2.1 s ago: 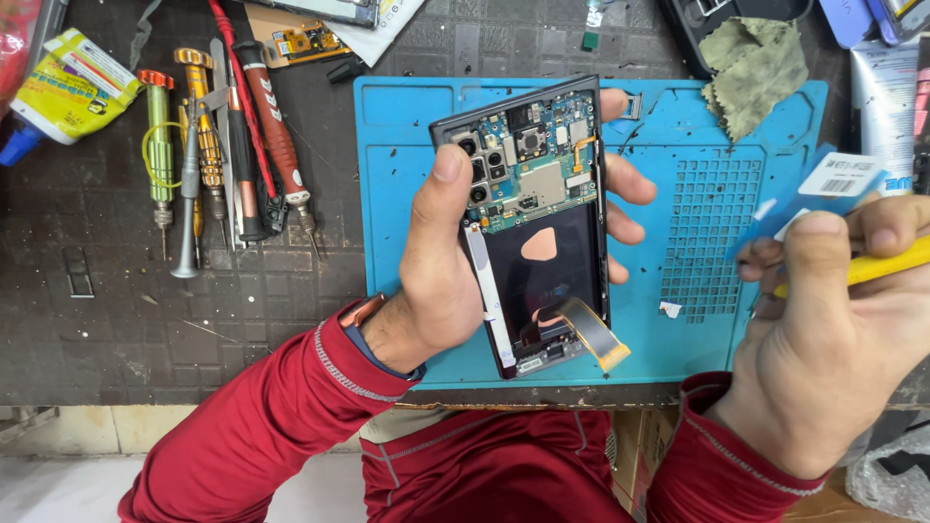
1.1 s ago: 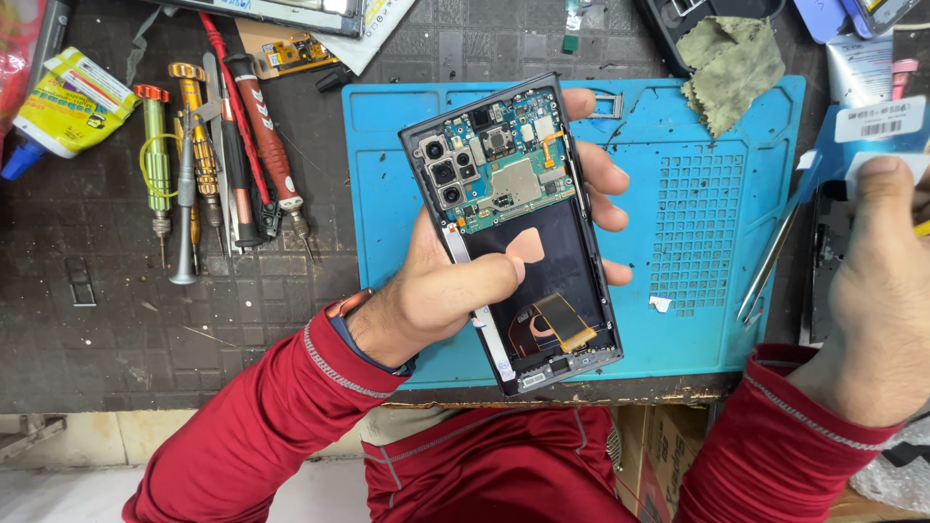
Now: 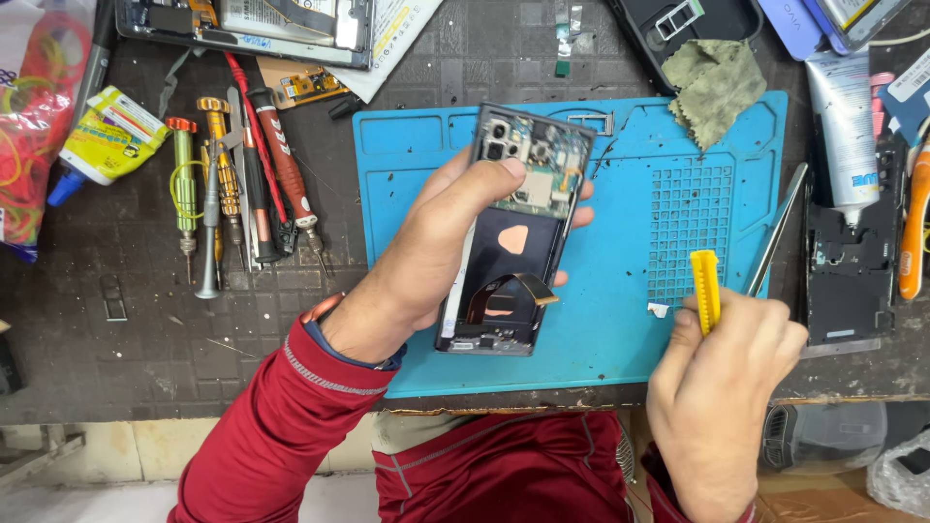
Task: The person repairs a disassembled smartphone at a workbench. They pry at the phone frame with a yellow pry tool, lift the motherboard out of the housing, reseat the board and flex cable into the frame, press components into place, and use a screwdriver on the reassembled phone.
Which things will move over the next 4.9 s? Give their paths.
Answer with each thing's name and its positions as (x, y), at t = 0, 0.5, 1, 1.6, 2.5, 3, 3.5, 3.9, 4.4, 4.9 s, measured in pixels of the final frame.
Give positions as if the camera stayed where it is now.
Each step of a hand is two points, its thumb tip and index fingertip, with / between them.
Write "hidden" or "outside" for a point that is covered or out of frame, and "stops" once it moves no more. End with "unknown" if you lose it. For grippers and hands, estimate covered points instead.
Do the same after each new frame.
open phone with green motherboard and cameras: (514, 232) (525, 253) (531, 253) (547, 242) (572, 248) (565, 264) (565, 266) (601, 215) stops
phone frame with battery and flex cables: (244, 25) (244, 25) (244, 25) (244, 25) (244, 25) (250, 8) outside outside (474, 144) (450, 147)
yellow utility knife: (708, 298) (682, 328) (702, 318) (760, 249) (693, 204) stops
small white sticker scrap: (657, 309) (657, 309) (681, 288) (711, 261) (594, 157) hidden hidden hidden hidden hidden
left hand: (513, 166)/(561, 156) (519, 212)/(557, 197) (528, 223)/(557, 176) (588, 281)/(574, 188) (546, 307)/(599, 179) (546, 308)/(564, 216) (544, 310)/(561, 221) (584, 275)/(550, 215) (498, 209)/(543, 126) (392, 157)/(514, 102)
right hand: (686, 314)/(701, 303) (656, 326)/(675, 321) (691, 317)/(711, 315) (716, 265)/(770, 254) (635, 153)/(687, 93) unknown

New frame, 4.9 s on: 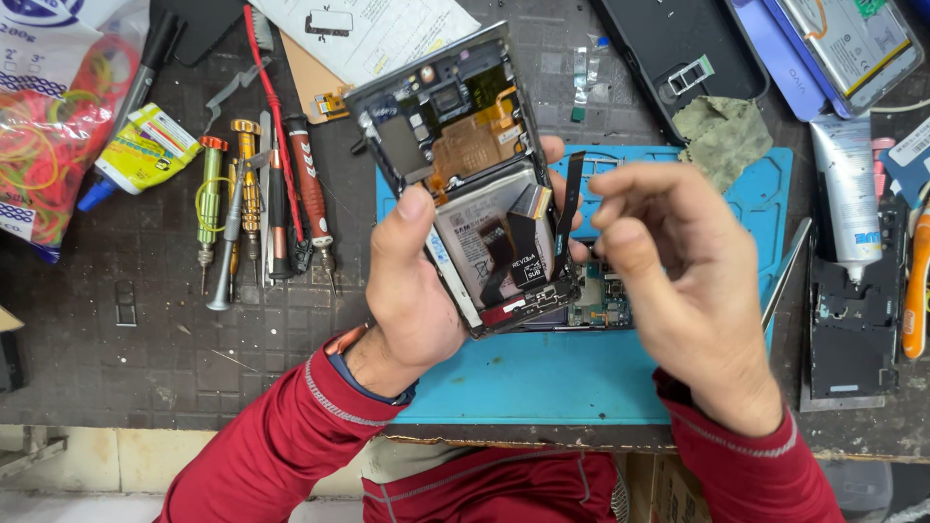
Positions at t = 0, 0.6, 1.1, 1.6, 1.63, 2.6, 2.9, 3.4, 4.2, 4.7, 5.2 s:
phone frame with battery and flex cables: (468, 182) (482, 187) (466, 185) (490, 198) (490, 200) (484, 197) (469, 192) (446, 182) (379, 235) (381, 232) (407, 258)
left hand: (409, 186)/(529, 141) (407, 159)/(547, 139) (388, 163)/(524, 145) (428, 186)/(543, 161) (429, 184)/(545, 160) (417, 171)/(546, 156) (419, 164)/(526, 143) (490, 204)/(472, 144) (356, 307)/(411, 171) (353, 298)/(425, 192) (409, 330)/(464, 201)
right hand: (600, 230)/(599, 193) (604, 242)/(623, 200) (508, 333)/(495, 305) (504, 366)/(498, 325) (505, 366)/(499, 325) (506, 346)/(507, 318) (523, 341)/(524, 303) (557, 314)/(587, 269) (519, 363)/(534, 346) (500, 390)/(529, 370) (571, 293)/(579, 264)

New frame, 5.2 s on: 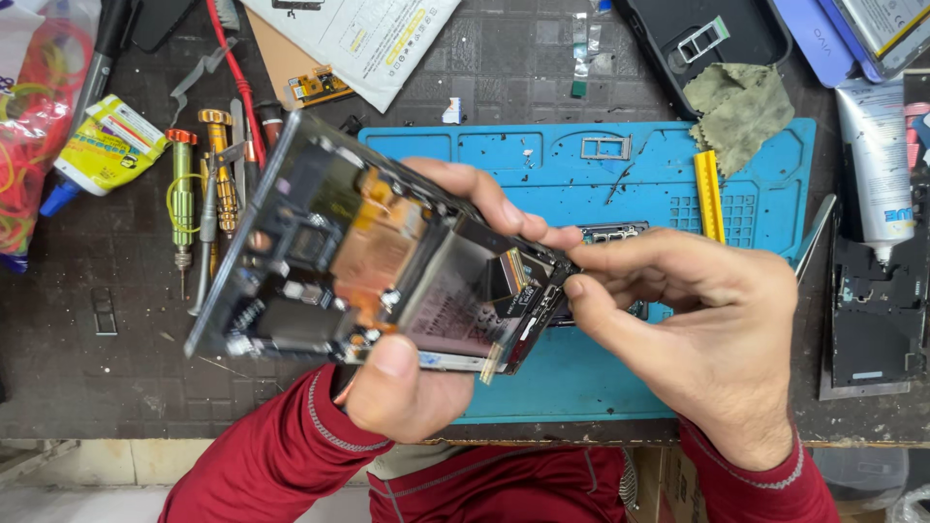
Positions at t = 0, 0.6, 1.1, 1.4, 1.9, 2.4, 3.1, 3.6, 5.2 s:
phone frame with battery and flex cables: (395, 259) (390, 244) (395, 235) (412, 244) (410, 230) (414, 243) (406, 245) (434, 296) (395, 182)
left hand: (399, 339)/(457, 190) (393, 312)/(458, 186) (387, 301)/(464, 171) (412, 311)/(487, 180) (399, 294)/(481, 169) (414, 305)/(489, 179) (415, 311)/(474, 182) (466, 351)/(473, 205) (263, 192)/(454, 126)
right hand: (575, 283)/(583, 253) (577, 272)/(583, 268) (582, 292)/(576, 279) (591, 295)/(586, 297) (610, 291)/(594, 283) (601, 291)/(596, 293) (597, 278)/(581, 264) (575, 266)/(592, 252) outside/(928, 318)

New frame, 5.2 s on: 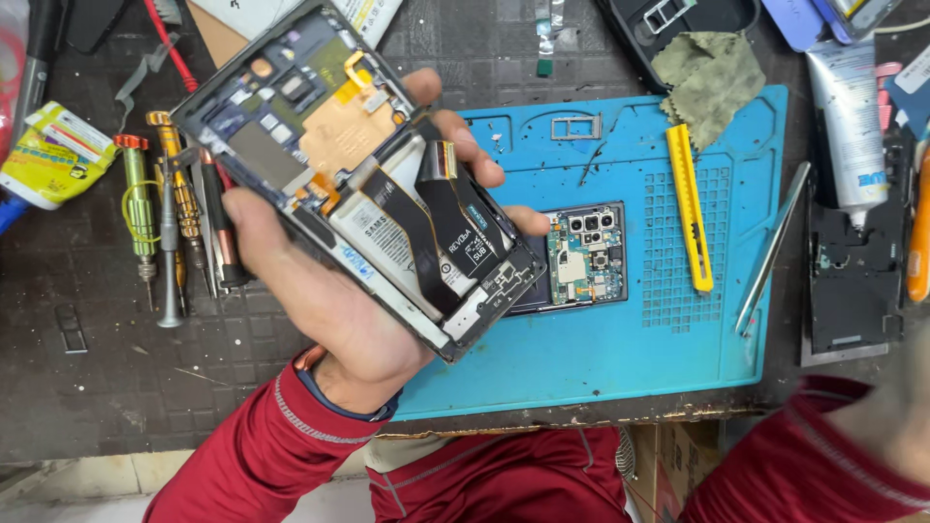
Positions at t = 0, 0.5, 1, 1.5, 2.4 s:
phone frame with battery and flex cables: (363, 177) (378, 154) (400, 165) (407, 173) (401, 176)
pink-red precision screwdriver: (885, 99) (885, 99) (825, 166) (714, 290) (671, 322)
left hand: (223, 197)/(420, 115) (239, 159)/(437, 89) (271, 158)/(474, 111) (286, 160)/(479, 129) (279, 179)/(491, 137)
right hand: outside/(906, 278) (890, 167)/(885, 163) (908, 149)/(926, 149) (637, 271)/(796, 260) (593, 290)/(731, 313)

